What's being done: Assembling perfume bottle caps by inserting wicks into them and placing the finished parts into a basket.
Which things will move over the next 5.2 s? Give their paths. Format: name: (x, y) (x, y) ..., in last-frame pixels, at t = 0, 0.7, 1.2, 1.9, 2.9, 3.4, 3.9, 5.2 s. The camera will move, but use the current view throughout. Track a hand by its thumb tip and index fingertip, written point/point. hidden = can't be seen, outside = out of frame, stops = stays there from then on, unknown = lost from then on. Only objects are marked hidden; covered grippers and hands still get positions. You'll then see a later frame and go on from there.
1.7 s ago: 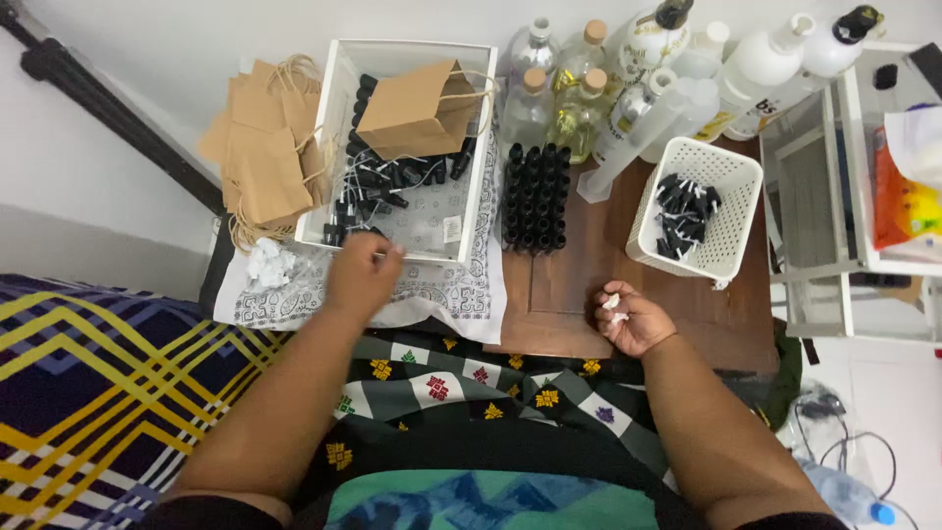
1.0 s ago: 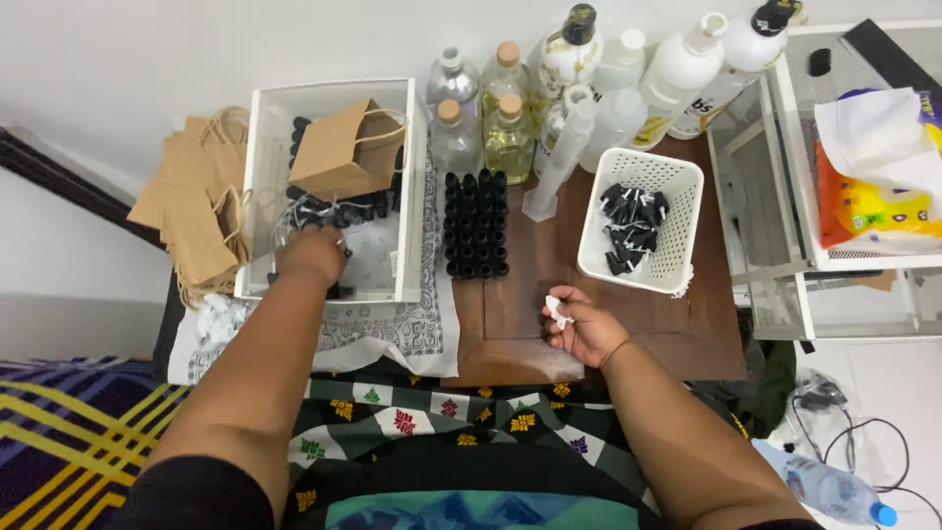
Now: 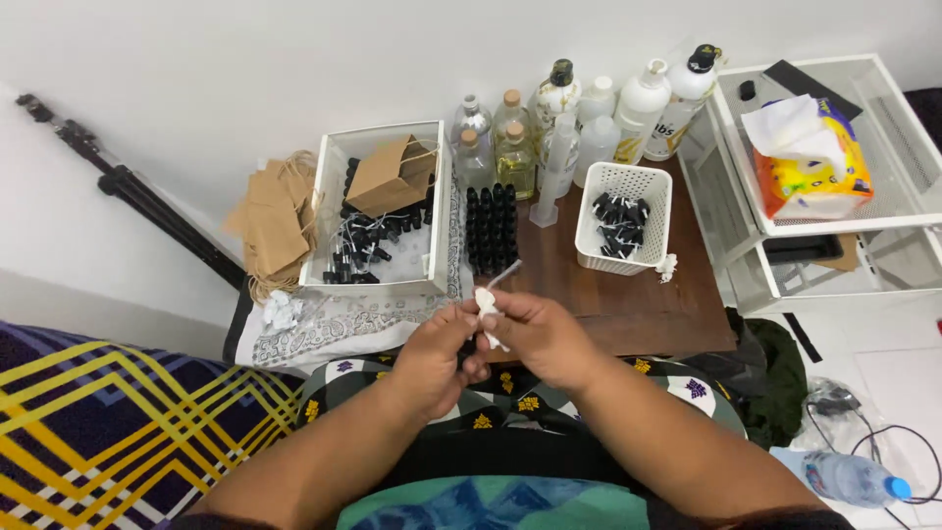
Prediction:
crumpled white tissue: (487, 309) (504, 342) (583, 306) (472, 357) (475, 349) (489, 340) (529, 303) (519, 310)
black spray cap with thin clear tube: (471, 327) (486, 364) (463, 364) (474, 370) (468, 371) (476, 367) (477, 380) (479, 369)
left hand: (478, 317)/(479, 322) (492, 361)/(487, 378) (463, 350)/(462, 355) (479, 364)/(481, 364) stops
right hand: (482, 323)/(468, 300) (499, 329)/(493, 334) (597, 287)/(585, 285) (484, 363)/(479, 353) (474, 366)/(470, 348) (484, 348)/(481, 345) (527, 314)/(521, 311) (515, 312)/(518, 319)

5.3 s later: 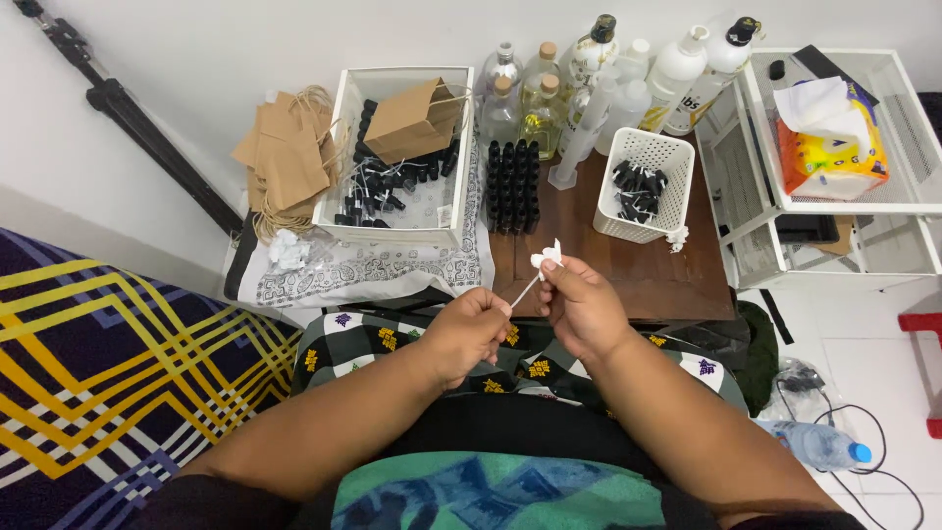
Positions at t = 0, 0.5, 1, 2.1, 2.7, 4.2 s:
crumpled white tissue: (548, 258) (516, 287) (506, 291) (534, 280) (517, 293) (517, 331)
black spray cap with thin clear tube: (500, 317) (483, 308) (491, 309) (490, 317) (507, 321) (502, 302)
left hand: (507, 312)/(507, 312) (483, 300)/(484, 297) (503, 309)/(502, 310) (491, 306)/(489, 305) (513, 325)/(514, 322) (503, 301)/(499, 285)
right hand: (543, 261)/(546, 266) (516, 287)/(517, 294) (502, 297)/(498, 301) (535, 280)/(535, 288) (514, 293)/(510, 299) (500, 318)/(509, 336)

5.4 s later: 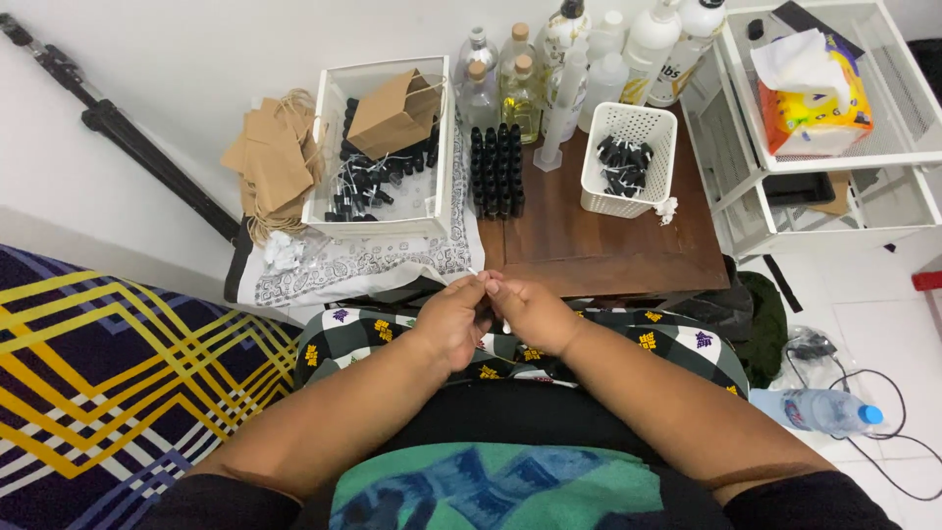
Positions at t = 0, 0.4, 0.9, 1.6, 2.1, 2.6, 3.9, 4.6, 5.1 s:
crumpled white tissue: hidden (515, 275) (502, 284) (491, 289) (502, 279) (502, 281) (494, 299) (487, 293) (473, 293)
black spray cap with thin clear tube: (484, 296) (450, 274) (462, 277) (449, 273) (445, 271) (465, 286) (463, 291) (455, 288) (462, 298)
left hand: (485, 272)/(496, 278) (443, 259)/(455, 263) (487, 285)/(478, 277) (471, 275)/(463, 269) (468, 269)/(460, 265) (487, 289)/(487, 274) (488, 281)/(485, 290) (477, 275)/(475, 288) (468, 271)/(465, 287)
right hand: (488, 280)/(493, 312) (501, 280)/(500, 284) (487, 284)/(480, 275) (496, 297)/(491, 280) (509, 288)/(506, 276) (496, 289)/(491, 276) (498, 298)/(495, 288) (486, 295)/(478, 279) (479, 305)/(470, 285)

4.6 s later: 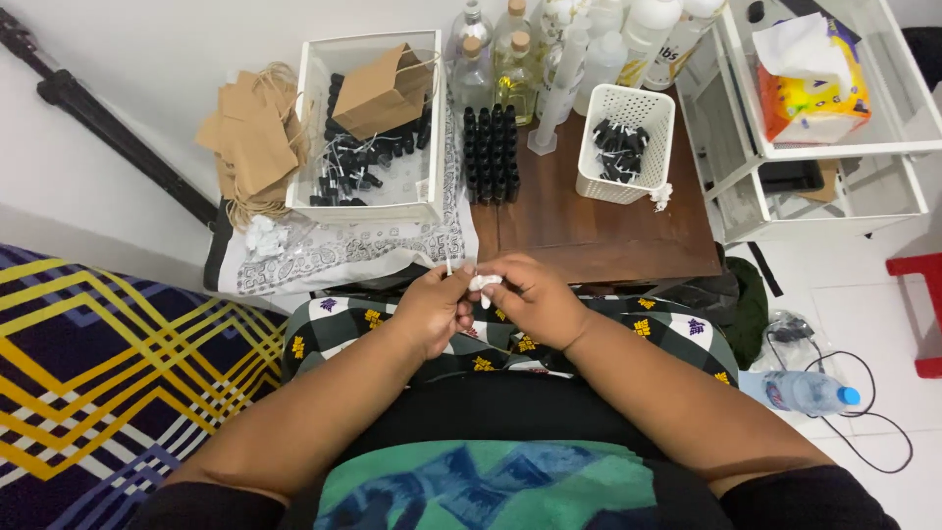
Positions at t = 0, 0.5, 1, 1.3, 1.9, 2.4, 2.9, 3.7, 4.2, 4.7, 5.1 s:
crumpled white tissue: (484, 283) (470, 283) (474, 279) (473, 284) (459, 268) (447, 262) (454, 271) (471, 261) (501, 258) (587, 180) (594, 173)
black spray cap with thin clear tube: (450, 277) (457, 288) (441, 271) (437, 271) (427, 270) (407, 265) (413, 269) (427, 268) (448, 256) (467, 246) (478, 254)
left hand: (474, 263)/(471, 277) (464, 260)/(460, 276) (469, 260)/(465, 274) (469, 265)/(461, 273) (450, 258)/(456, 263) (437, 261)/(434, 249) (440, 265)/(439, 243) (452, 262)/(452, 257) (477, 249)/(477, 249) (486, 240)/(485, 244) (475, 243)/(488, 244)
right hand: (484, 285)/(476, 269) (476, 295)/(468, 274) (481, 284)/(477, 274) (478, 288)/(482, 283) (465, 278)/(466, 267) (452, 278)/(447, 251) (457, 274)/(455, 267) (457, 271)/(463, 263) (485, 271)/(486, 261) (583, 186)/(584, 187) (597, 171)/(586, 172)

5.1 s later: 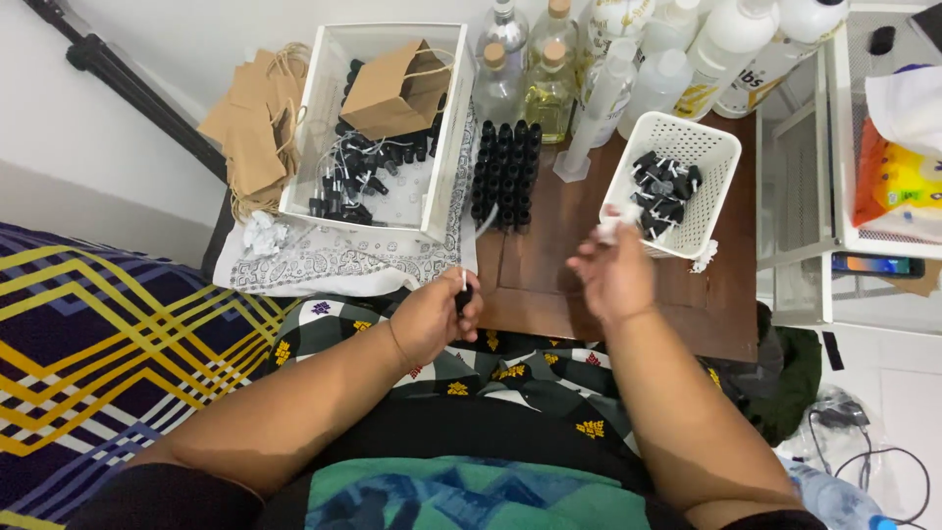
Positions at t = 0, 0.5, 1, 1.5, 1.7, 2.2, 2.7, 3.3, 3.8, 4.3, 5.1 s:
crumpled white tissue: (617, 221) (485, 297) (471, 319) (501, 288) (522, 270) (451, 304) (494, 263) (461, 294) (640, 184) (696, 199) (437, 310)
black spray cap with thin clear tube: (464, 294) (467, 312) (453, 338) (456, 336) (455, 332) (440, 321) (448, 321) (456, 314) (433, 317) (443, 275) (434, 318)
left hand: (462, 282)/(477, 285) (479, 301)/(480, 324) (474, 332)/(467, 359) (464, 333)/(465, 354) (462, 329)/(462, 350) (449, 316)/(452, 332) (452, 318)/(453, 337) (459, 310)/(463, 334) (446, 301)/(451, 314) (440, 289)/(454, 266) (433, 324)/(441, 335)
right hand: (621, 220)/(608, 217) (483, 315)/(476, 296) (470, 328)/(465, 322) (500, 292)/(500, 295) (523, 273)/(522, 277) (442, 315)/(447, 311) (494, 264)/(493, 273) (449, 298)/(446, 313) (622, 202)/(624, 208) (701, 209)/(701, 214) (449, 327)/(437, 302)

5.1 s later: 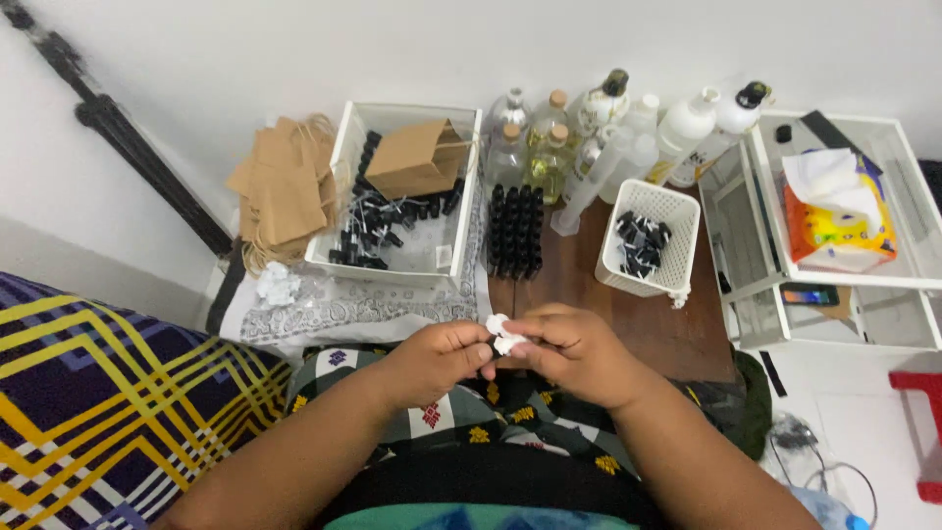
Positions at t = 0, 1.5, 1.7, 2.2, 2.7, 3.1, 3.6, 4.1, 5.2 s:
crumpled white tissue: (503, 333) (571, 377) (566, 368) (565, 364) (559, 369) (571, 322) (522, 341) (525, 338) (518, 351)
black spray cap with thin clear tube: (490, 344) (549, 358) (548, 352) (546, 349) (539, 353) (522, 342) (508, 340) (511, 341) (502, 337)
left hand: (491, 349)/(496, 360) (541, 346)/(545, 345) (543, 342)/(533, 356) (541, 341)/(534, 353) (533, 345)/(539, 344) (522, 345)/(528, 337) (523, 343)/(518, 349) (516, 330)/(501, 324) (494, 349)/(495, 342)
right hand: (515, 347)/(503, 325) (537, 386)/(529, 353) (527, 366)/(527, 339) (527, 362)/(531, 335) (522, 370)/(526, 341) (579, 336)/(583, 311) (535, 346)/(517, 329) (525, 347)/(519, 337) (518, 343)/(513, 347)

